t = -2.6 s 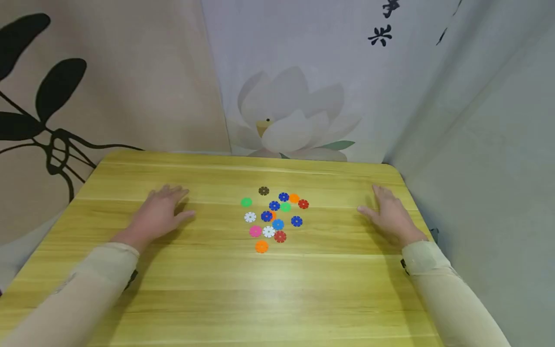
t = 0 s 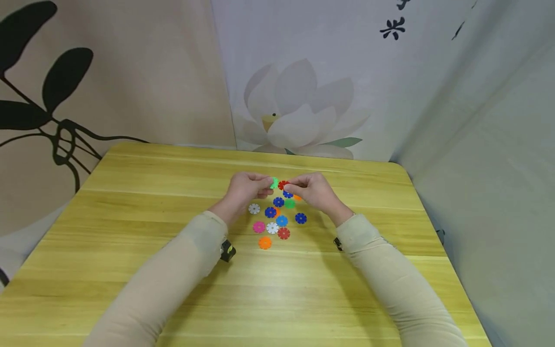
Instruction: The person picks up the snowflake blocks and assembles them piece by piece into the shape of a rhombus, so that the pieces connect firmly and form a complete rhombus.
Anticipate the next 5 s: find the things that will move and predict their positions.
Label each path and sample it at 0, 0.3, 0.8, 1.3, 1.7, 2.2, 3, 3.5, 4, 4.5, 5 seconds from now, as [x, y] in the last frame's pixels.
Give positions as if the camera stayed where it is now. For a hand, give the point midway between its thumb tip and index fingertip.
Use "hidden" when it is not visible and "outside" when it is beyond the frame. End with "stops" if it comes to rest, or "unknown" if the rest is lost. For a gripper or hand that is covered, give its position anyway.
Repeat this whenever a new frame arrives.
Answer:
green snowflake block: [274, 183] [275, 182] [276, 182] [279, 182] [278, 186] [271, 182] [269, 185] [270, 186] [272, 187] [272, 189] [273, 196]
orange snowflake block: [297, 198] [297, 198] [297, 198] [297, 198] [297, 198] [297, 198] [299, 196] [298, 189] [291, 188] [288, 192] [286, 197]
right hand: [279, 188] [279, 188] [281, 184] [281, 184] [280, 186] [290, 184] [292, 197] [295, 187] [288, 185] [285, 189] [283, 194]

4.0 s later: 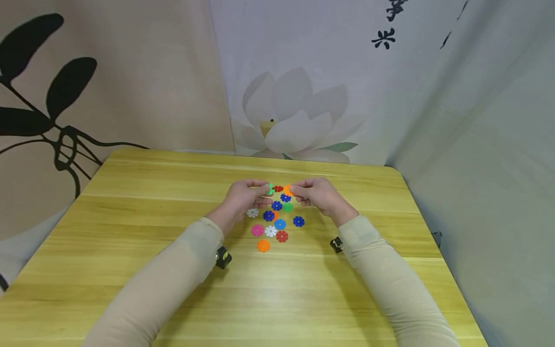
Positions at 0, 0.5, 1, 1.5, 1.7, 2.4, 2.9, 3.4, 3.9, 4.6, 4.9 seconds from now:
green snowflake block: [270, 190] [270, 192] [270, 199] [265, 200] stops
orange snowflake block: [288, 191] [286, 195] [283, 200] [280, 197] [275, 195] stops
green snowflake block: [288, 207] [288, 207] [288, 207] [288, 207] [288, 207] [293, 208] [288, 193] stops
right hand: [285, 189] [283, 192] [280, 198] [279, 195] [285, 197] [288, 206] [284, 193] [282, 193] stops

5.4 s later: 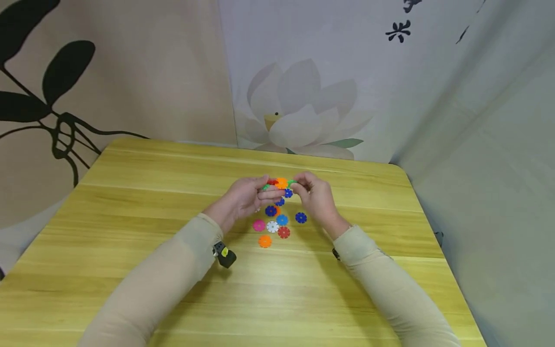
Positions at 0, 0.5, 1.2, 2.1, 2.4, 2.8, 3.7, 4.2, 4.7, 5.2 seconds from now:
green snowflake block: [266, 187] [267, 185] [267, 185] [270, 189] [268, 192] [263, 191] [259, 187] [258, 187] [263, 194] [256, 194]
green snowflake block: [292, 183] [294, 182] [302, 177] [295, 181] [293, 185] [289, 187] [288, 192] [287, 190] [292, 190] [283, 189]
left hand: [267, 177] [267, 176] [268, 174] [271, 177] [270, 180] [268, 182] [276, 194] [275, 195] [274, 182] [262, 179]
right hand: [287, 184] [288, 183] [295, 178] [290, 183] [288, 186] [285, 188] [282, 193] [280, 194] [283, 192] [292, 205]

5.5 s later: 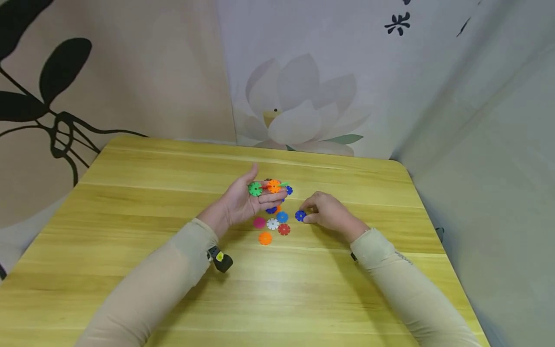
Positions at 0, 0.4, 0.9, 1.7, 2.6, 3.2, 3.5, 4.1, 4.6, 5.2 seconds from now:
green snowflake block: [256, 189] [253, 192] [253, 189] [253, 183] [253, 184] [256, 196] [255, 200] [258, 222] [250, 213] [249, 217]
red snowflake block: [265, 186] [262, 187] hidden hidden [262, 184] [265, 196] [264, 197] [263, 213] [255, 205] [253, 208]
orange snowflake block: [274, 186] [271, 187] [268, 190] [271, 186] [270, 186] [274, 196] [273, 194] [268, 205] [260, 198] [257, 200]
green snowflake block: [284, 185] [280, 185] [278, 186] [282, 190] [281, 192] [284, 195] [283, 192] [273, 197] [264, 189] [263, 192]
dark blue snowflake block: [301, 216] [302, 215] [294, 191] [290, 190] [288, 191] [292, 194] [290, 189] [276, 191] [268, 182] [267, 184]
left hand: [259, 174] [263, 177] [269, 184] [276, 189] [274, 192] [265, 184] [265, 189] [273, 193] [261, 181] [261, 184]
right hand: [296, 215] [295, 217] [287, 192] [285, 188] [282, 190] [286, 190] [284, 187] [270, 187] [284, 189] [280, 198]

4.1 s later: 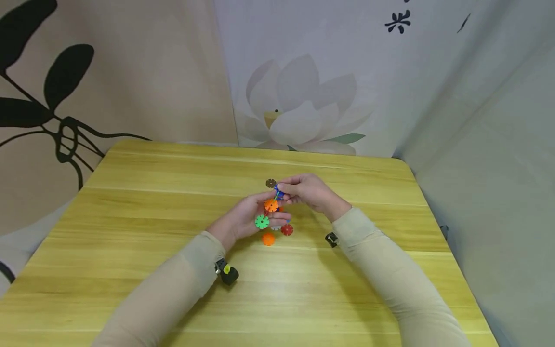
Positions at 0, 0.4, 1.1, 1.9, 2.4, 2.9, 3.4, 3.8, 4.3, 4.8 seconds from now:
green snowflake block: [262, 222] [253, 213] [252, 218] [258, 218] [257, 220] [260, 232] stops
red snowflake block: [266, 213] [258, 205] [257, 208] [262, 209] [263, 211] [264, 222] [257, 222] stops
orange snowflake block: [271, 205] [262, 198] [260, 200] [268, 202] [269, 204] [267, 214] [260, 213] stops
green snowflake block: [276, 198] [267, 190] [265, 193] [273, 193] [274, 195] [271, 204] [262, 203] stops
dark blue snowflake block: [279, 191] [271, 182] [270, 185] [277, 186] [280, 190] [275, 198] [267, 198] stops
dark blue snowflake block: [283, 198] [283, 198] [286, 196] [289, 186] [287, 188] [281, 193] [273, 192] stops
left hand: [276, 193] [264, 182] [264, 184] [273, 186] [276, 190] [277, 193] [265, 189] [267, 188] [269, 191] [271, 191]
right hand: [273, 187] [287, 189] [283, 198] [284, 186] [282, 187] [277, 191] [286, 188] [286, 194] [282, 185] [281, 185]

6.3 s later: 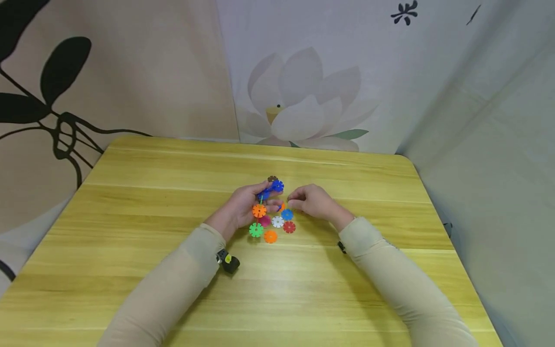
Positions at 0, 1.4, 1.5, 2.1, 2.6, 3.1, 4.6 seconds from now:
green snowflake block: [256, 230] [259, 231] [258, 232] [264, 236] stops
light blue snowflake block: [287, 215] [288, 181] [287, 181] [284, 186] [285, 188] [291, 175] [285, 177]
right hand: [282, 203] [284, 180] [283, 180] [280, 184] [281, 186] [286, 174] [281, 178]

